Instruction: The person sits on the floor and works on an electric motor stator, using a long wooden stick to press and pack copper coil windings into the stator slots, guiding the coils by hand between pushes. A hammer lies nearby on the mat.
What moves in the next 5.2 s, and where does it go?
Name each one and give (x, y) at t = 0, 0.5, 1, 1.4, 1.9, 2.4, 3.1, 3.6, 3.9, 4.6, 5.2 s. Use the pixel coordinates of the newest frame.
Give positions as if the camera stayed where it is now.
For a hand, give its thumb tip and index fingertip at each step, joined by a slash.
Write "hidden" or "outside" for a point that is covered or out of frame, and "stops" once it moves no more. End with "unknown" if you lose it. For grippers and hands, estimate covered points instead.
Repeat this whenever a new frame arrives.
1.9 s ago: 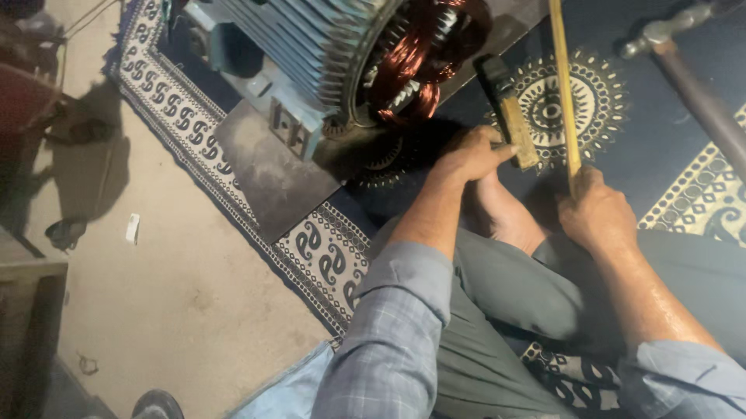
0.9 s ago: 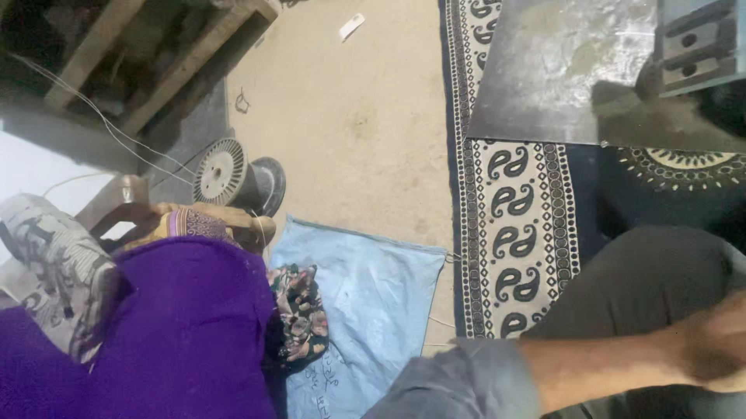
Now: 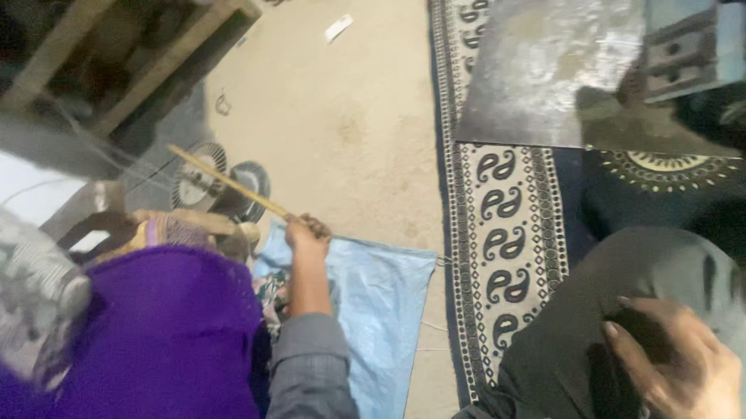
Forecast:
long wooden stick: (239, 189) (226, 155) (418, 72) outside outside outside outside outside outside outside outside
left hand: (277, 211)/(301, 212) (293, 198)/(317, 199) (449, 186)/(466, 201) outside outside outside outside outside outside outside outside
right hand: (612, 332)/(633, 305) (622, 334)/(635, 311) (655, 343)/(665, 322) outside outside outside outside outside outside outside outside

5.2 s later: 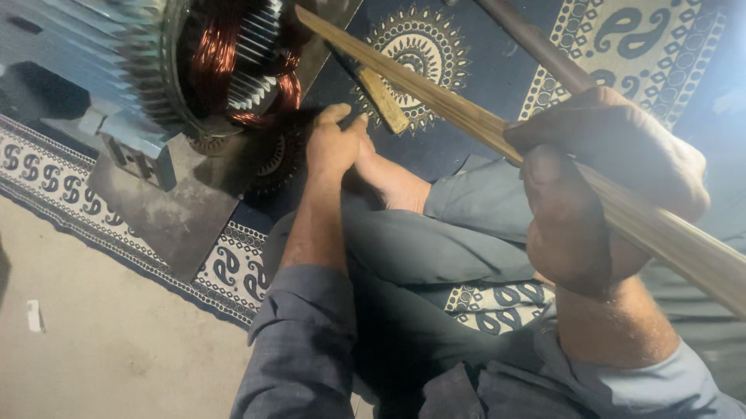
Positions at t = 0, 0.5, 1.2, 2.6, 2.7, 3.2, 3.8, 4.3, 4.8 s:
long wooden stick: (495, 134) (460, 148) (486, 120) (377, 170) (370, 180) (367, 197) (392, 190) (406, 180) (411, 160)
left hand: (363, 117)/(345, 106) (384, 128)/(366, 113) (385, 131)/(368, 114) (385, 134)/(367, 114) (385, 133)/(368, 114) (385, 132)/(369, 114) (354, 107)/(341, 108) stops
right hand: (539, 152)/(525, 132) (488, 185)/(482, 155) (561, 176)/(548, 149) (370, 239)/(376, 222) (350, 264)/(360, 246) (347, 305)/(360, 273) (403, 276)/(394, 252) (438, 244)/(416, 226) (420, 191)/(410, 186)

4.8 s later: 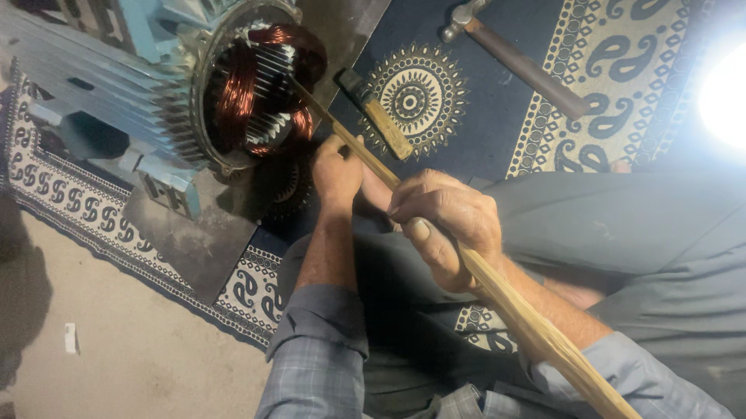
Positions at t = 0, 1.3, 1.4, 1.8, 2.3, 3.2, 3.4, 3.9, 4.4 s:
long wooden stick: (402, 192) (396, 187) (395, 188) (370, 210) (373, 216) (376, 227) (394, 242) (405, 207) (403, 185)
left hand: (361, 140)/(349, 137) (365, 143)/(357, 136) (362, 140)/(353, 132) (347, 111)/(310, 88) (338, 111)/(316, 97) (334, 133)/(322, 128) (346, 126)/(326, 118) (353, 107)/(325, 95) (348, 108)/(318, 86)
right hand: (410, 219)/(403, 214) (416, 224)/(409, 215) (413, 226)/(406, 219) (374, 262)/(372, 253) (362, 282)/(355, 269) (422, 293)/(419, 280) (419, 298)/(421, 272) (421, 267)/(404, 241) (434, 240)/(428, 217)

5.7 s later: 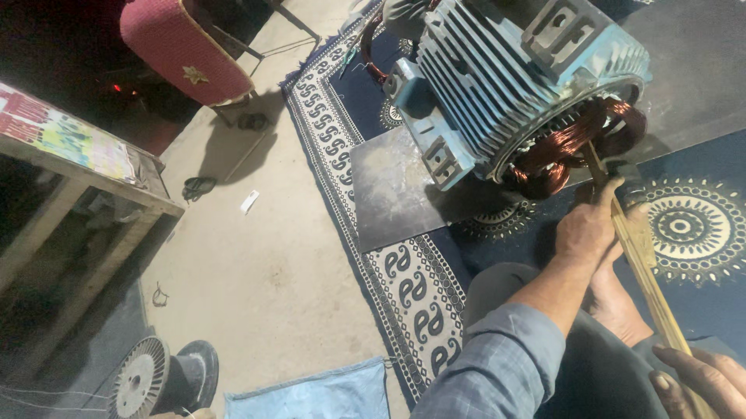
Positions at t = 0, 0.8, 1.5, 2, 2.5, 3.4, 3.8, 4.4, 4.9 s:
long wooden stick: (654, 297) (652, 298) (667, 337) (669, 343) (671, 341) (657, 310) (659, 311) (667, 336) (673, 337)
left hand: (625, 204)/(622, 169) (650, 208)/(621, 168) (639, 221)/(614, 176) (637, 229)/(620, 179) (633, 238)/(623, 180) (645, 221)/(617, 166) (646, 221)/(615, 167) (646, 220)/(616, 173) (664, 224)/(636, 170)
right hand: (654, 369)/(665, 352) (654, 363)/(659, 346) (668, 387)/(666, 361) (672, 389)/(676, 367) (675, 385)/(674, 366) (660, 377)/(660, 355) (662, 374)/(660, 354) (670, 382)/(666, 362) (670, 383)/(669, 361)

